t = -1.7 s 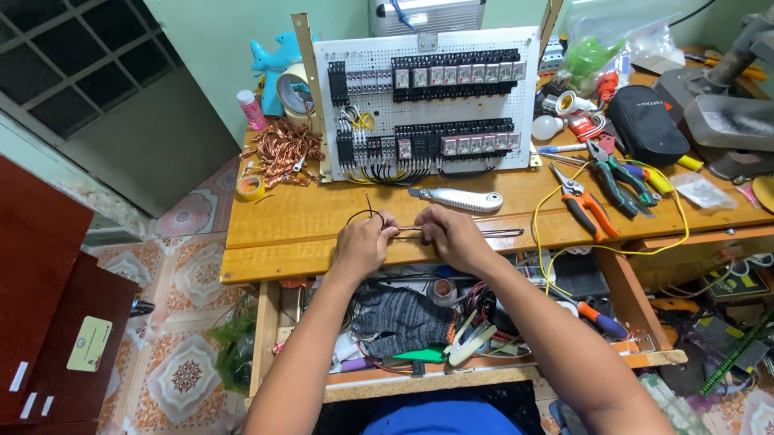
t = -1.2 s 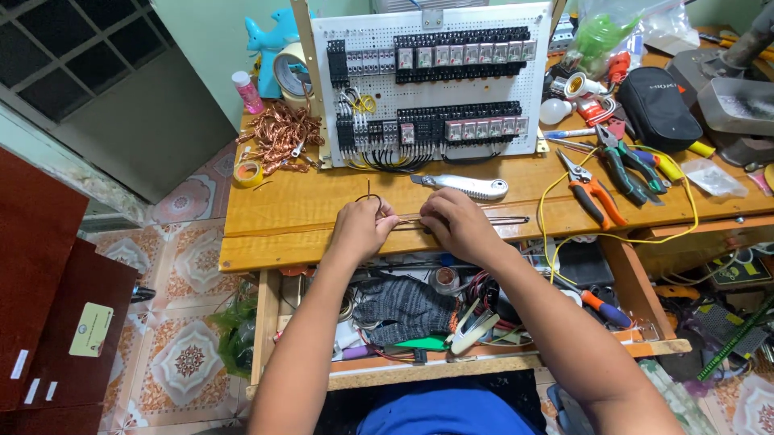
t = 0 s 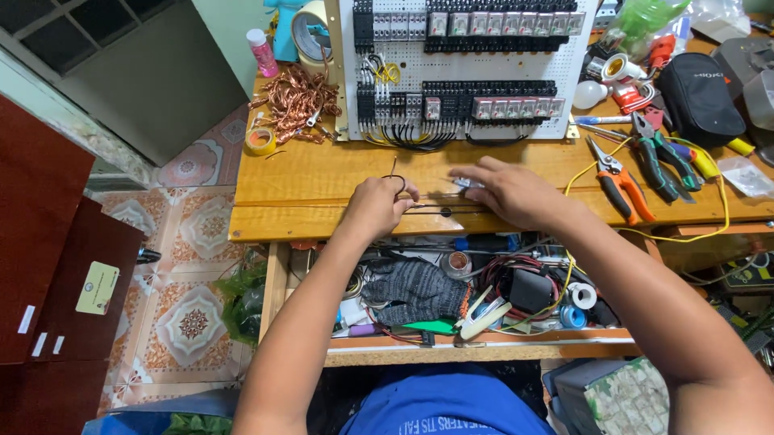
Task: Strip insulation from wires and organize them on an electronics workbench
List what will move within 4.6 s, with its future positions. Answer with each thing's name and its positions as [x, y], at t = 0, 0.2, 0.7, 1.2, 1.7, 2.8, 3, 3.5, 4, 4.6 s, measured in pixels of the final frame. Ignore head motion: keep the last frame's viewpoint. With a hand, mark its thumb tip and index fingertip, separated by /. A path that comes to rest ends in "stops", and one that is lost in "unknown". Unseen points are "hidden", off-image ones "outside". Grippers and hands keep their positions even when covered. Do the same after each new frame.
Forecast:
white utility knife: [469, 182] [463, 198] hidden hidden hidden hidden hidden hidden hidden hidden
left hand: [409, 202]/[413, 199] [407, 203]/[416, 201] [400, 206]/[411, 211] [400, 207]/[408, 211] [401, 205]/[412, 210] [403, 204]/[408, 210] [405, 210]/[412, 212] [403, 208]/[401, 213] [403, 205]/[411, 209] [403, 207]/[404, 213]
right hand: [469, 188]/[453, 167] [466, 200]/[447, 189] [461, 213]/[438, 205] [460, 213]/[439, 207] [461, 214]/[443, 208] [462, 213]/[445, 207] [461, 216]/[445, 207] [461, 216]/[446, 211] [466, 211]/[443, 205] [460, 209]/[438, 203]

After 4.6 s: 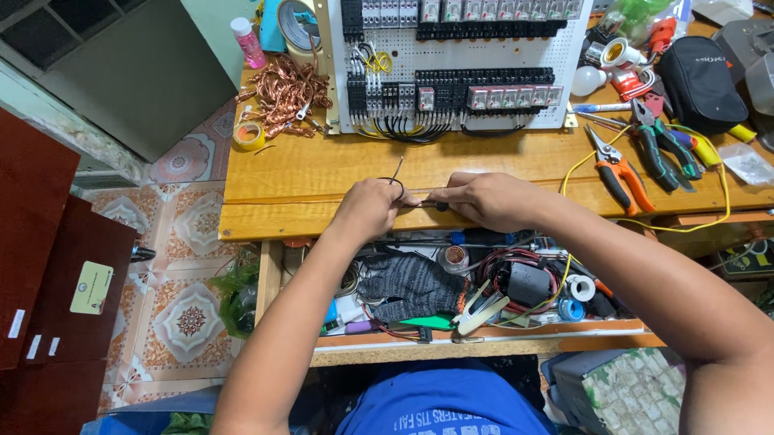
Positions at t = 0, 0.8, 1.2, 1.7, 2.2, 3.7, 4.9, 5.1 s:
right hand: [455, 204]/[432, 198] [462, 205]/[436, 198] [467, 207]/[446, 200] [464, 206]/[445, 201] [465, 208]/[444, 202] [481, 208]/[457, 200] [488, 210]/[466, 203] [492, 191]/[473, 181]

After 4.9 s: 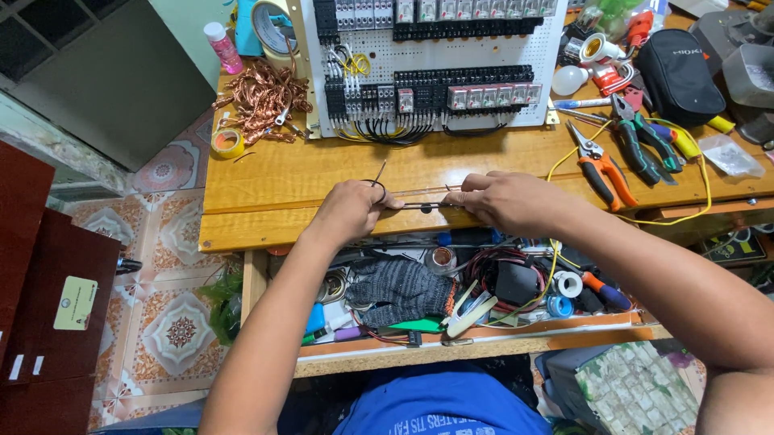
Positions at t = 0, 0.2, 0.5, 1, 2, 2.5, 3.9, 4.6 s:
white utility knife: hidden [456, 184] [473, 181] [502, 175] stops
looped thin black wire: [375, 184] [371, 185] [364, 191] [360, 199] [363, 203] [363, 200] [359, 194] [385, 183]
thin black wire with copper tip: [423, 188] [423, 188] [423, 188] [423, 188] [423, 188] [423, 188] [423, 188] [452, 207]
left hand: [384, 203]/[395, 208] [388, 203]/[397, 202] [392, 204]/[391, 197] [391, 206]/[380, 210] [401, 208]/[381, 216] [398, 208]/[379, 216] [396, 210]/[381, 206] [432, 209]/[405, 219]
right hand: [475, 210]/[454, 204] [479, 191]/[460, 181] [465, 171]/[452, 153] [398, 199]/[404, 194] [413, 175]/[409, 182] [428, 158]/[424, 164] [447, 209]/[451, 204] [449, 199]/[447, 196]

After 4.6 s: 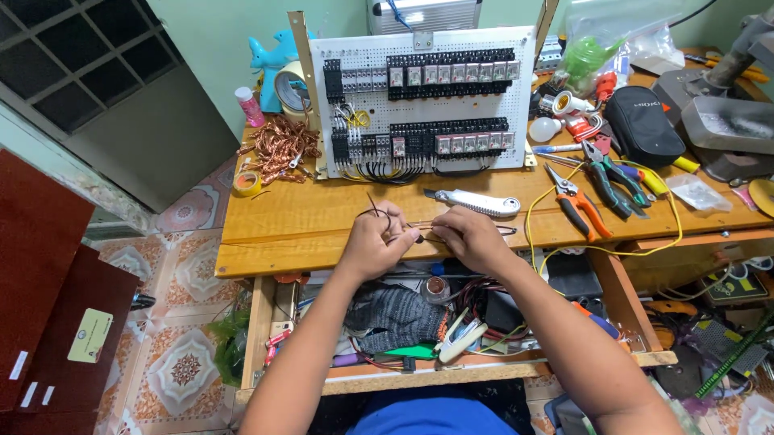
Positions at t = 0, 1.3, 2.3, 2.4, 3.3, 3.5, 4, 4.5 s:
white utility knife: [475, 202] [475, 202] [448, 219] [455, 227] hidden hidden hidden hidden
looped thin black wire: [377, 213] [397, 213] [406, 221] [406, 220] [403, 220] [403, 220] [399, 220] [378, 230]
thin black wire with copper tip: [426, 226] [445, 221] [437, 232] [437, 231] [429, 233] [429, 234] [430, 230] [410, 229]
left hand: [418, 235]/[396, 245] [423, 233]/[421, 232] [416, 241]/[417, 242] [415, 239]/[416, 242] [413, 239]/[421, 240] [415, 240]/[419, 240] [412, 237]/[423, 232] [407, 258]/[399, 254]
right hand: [437, 229]/[435, 226] [460, 213]/[460, 208] [470, 233]/[451, 216] [471, 234]/[455, 225] [460, 243]/[440, 234] stops

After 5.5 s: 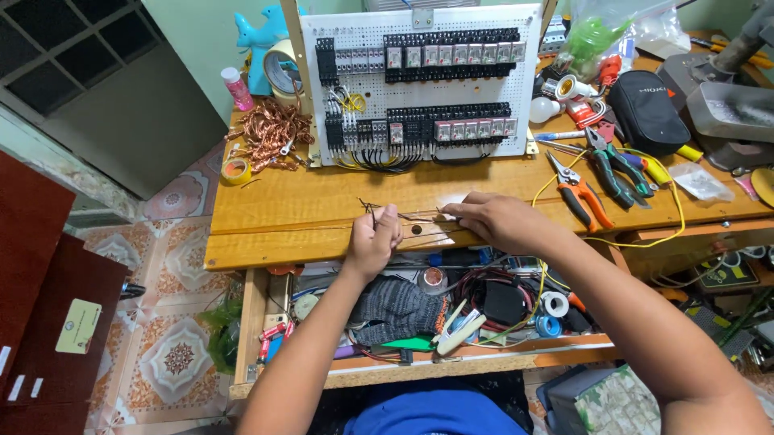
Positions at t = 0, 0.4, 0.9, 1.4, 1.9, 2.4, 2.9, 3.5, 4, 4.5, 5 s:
looped thin black wire: [373, 214] [392, 199] [403, 191] [408, 186] [411, 186] [411, 186] [411, 186] [411, 187] hidden hidden hidden
thin black wire with copper tip: [417, 219] [432, 221] [433, 221] [429, 220] [431, 220] [433, 219] [431, 220] [432, 220] [439, 222] stops
left hand: [394, 205]/[391, 241] [417, 217]/[400, 229] [421, 218]/[405, 209] [420, 214]/[407, 203] [423, 212]/[408, 198] [426, 211]/[410, 197] [426, 211]/[410, 196] [426, 213]/[410, 199] stops

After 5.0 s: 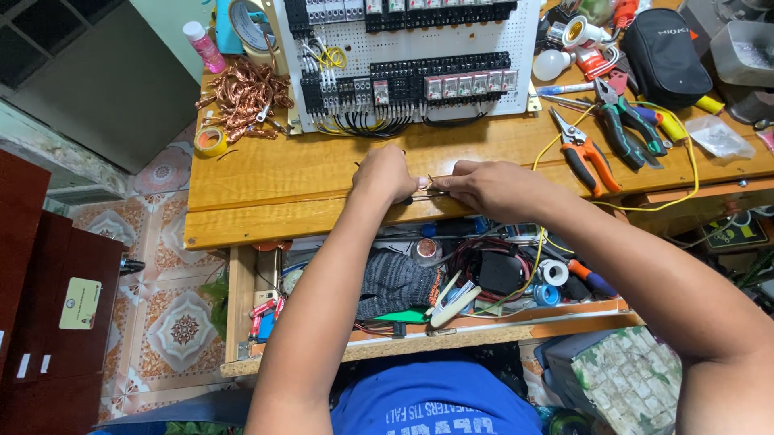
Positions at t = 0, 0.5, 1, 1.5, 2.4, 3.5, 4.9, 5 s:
white utility knife: hidden hidden hidden [441, 192] [446, 192] [454, 193] [499, 153] [499, 153]
thin black wire with copper tip: [432, 188] [431, 189] [431, 188] [432, 189] [435, 190] [439, 190] [396, 188] [392, 187]
left hand: [417, 183]/[400, 169] [420, 183]/[399, 166] [417, 180]/[401, 166] [413, 181]/[401, 166] [411, 180]/[402, 164] [411, 181]/[402, 166] [425, 213]/[401, 223] [425, 212]/[403, 222]
right hand: [455, 194]/[438, 191] [456, 193]/[437, 188] [461, 196]/[443, 189] [466, 199]/[449, 191] [475, 198]/[455, 190] [483, 197]/[463, 190] [407, 181]/[418, 172] [403, 181]/[414, 175]

